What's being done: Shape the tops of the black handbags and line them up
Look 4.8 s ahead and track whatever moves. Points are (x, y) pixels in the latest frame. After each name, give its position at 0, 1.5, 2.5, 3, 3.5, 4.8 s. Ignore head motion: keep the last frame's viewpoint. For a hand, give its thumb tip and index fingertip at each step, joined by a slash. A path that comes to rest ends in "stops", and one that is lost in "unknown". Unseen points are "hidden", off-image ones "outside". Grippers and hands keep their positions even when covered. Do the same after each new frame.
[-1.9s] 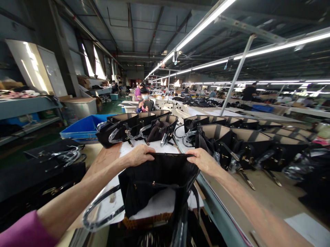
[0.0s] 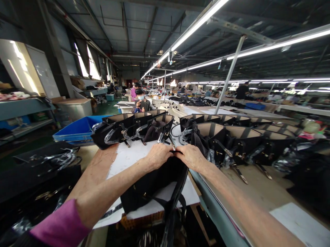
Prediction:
black handbag with wrapped handles: (155, 182) (152, 183) (184, 203) (177, 167) (165, 178) (156, 185)
left hand: (172, 154)/(173, 152) (153, 159)/(150, 164) (153, 179)/(160, 170) (145, 181)/(143, 163) unknown
right hand: (176, 154)/(174, 153) (171, 153)/(175, 158) (180, 159)/(174, 157) (206, 164)/(205, 157) (178, 194)/(179, 199) (185, 165)/(183, 168)

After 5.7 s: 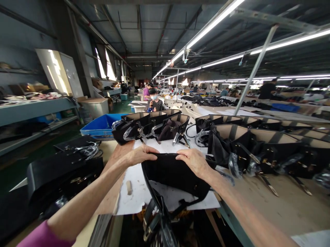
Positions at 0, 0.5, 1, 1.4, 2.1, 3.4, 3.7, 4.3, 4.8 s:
black handbag with wrapped handles: (174, 182) (173, 182) (173, 183) (176, 180) (177, 179) (179, 186) (191, 194) (192, 191) (183, 182)
left hand: (158, 160)/(162, 157) (156, 160)/(162, 157) (158, 159)/(159, 159) (164, 154)/(160, 159) (164, 154)/(161, 159) (164, 155)/(162, 159) (185, 154)/(187, 154) (170, 177)/(171, 172) (163, 172)/(165, 171)
right hand: (177, 156)/(177, 159) (166, 155)/(163, 155) (162, 155)/(164, 160) (181, 156)/(184, 160) (210, 161)/(211, 170) (167, 157)/(168, 155) (186, 160)/(185, 155) (203, 163)/(205, 165) (193, 163)/(186, 147)

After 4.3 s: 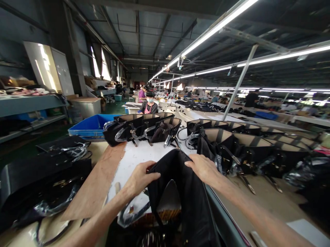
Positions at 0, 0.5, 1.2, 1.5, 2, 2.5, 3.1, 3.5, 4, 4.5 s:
black handbag with wrapped handles: (178, 189) (170, 181) (167, 183) (166, 181) (166, 183) (171, 180) (179, 187) (178, 186) (178, 189) (176, 193)
left hand: (158, 176)/(160, 171) (152, 171)/(154, 170) (150, 162)/(152, 167) (153, 161)/(154, 165) (168, 157)/(169, 159) (162, 153)/(164, 156) (166, 151)/(168, 152) (168, 150)/(168, 153) (168, 150)/(170, 153) (159, 162)/(153, 168)
right hand: (190, 163)/(191, 165) (181, 163)/(175, 149) (172, 157)/(172, 161) (171, 156)/(171, 160) (171, 156)/(171, 161) (185, 163)/(184, 161) (177, 155)/(178, 155) (174, 151)/(176, 153) (171, 150)/(171, 151) (169, 150)/(172, 153)

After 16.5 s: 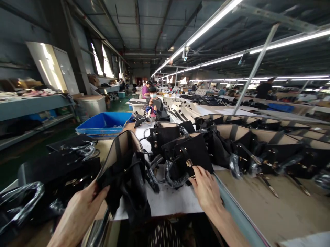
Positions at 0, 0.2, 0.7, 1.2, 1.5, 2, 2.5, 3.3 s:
black handbag with tan interior: (123, 173) (126, 173) (120, 170) (122, 173) (110, 175) (120, 195) (146, 197) (167, 197)
left hand: (111, 186)/(109, 184) (108, 186)/(108, 190) (102, 203)/(107, 195) (93, 214)/(98, 204) (86, 217)/(88, 209) outside/(111, 237) unknown
right hand: (193, 178)/(193, 170) (168, 203)/(167, 198) unknown

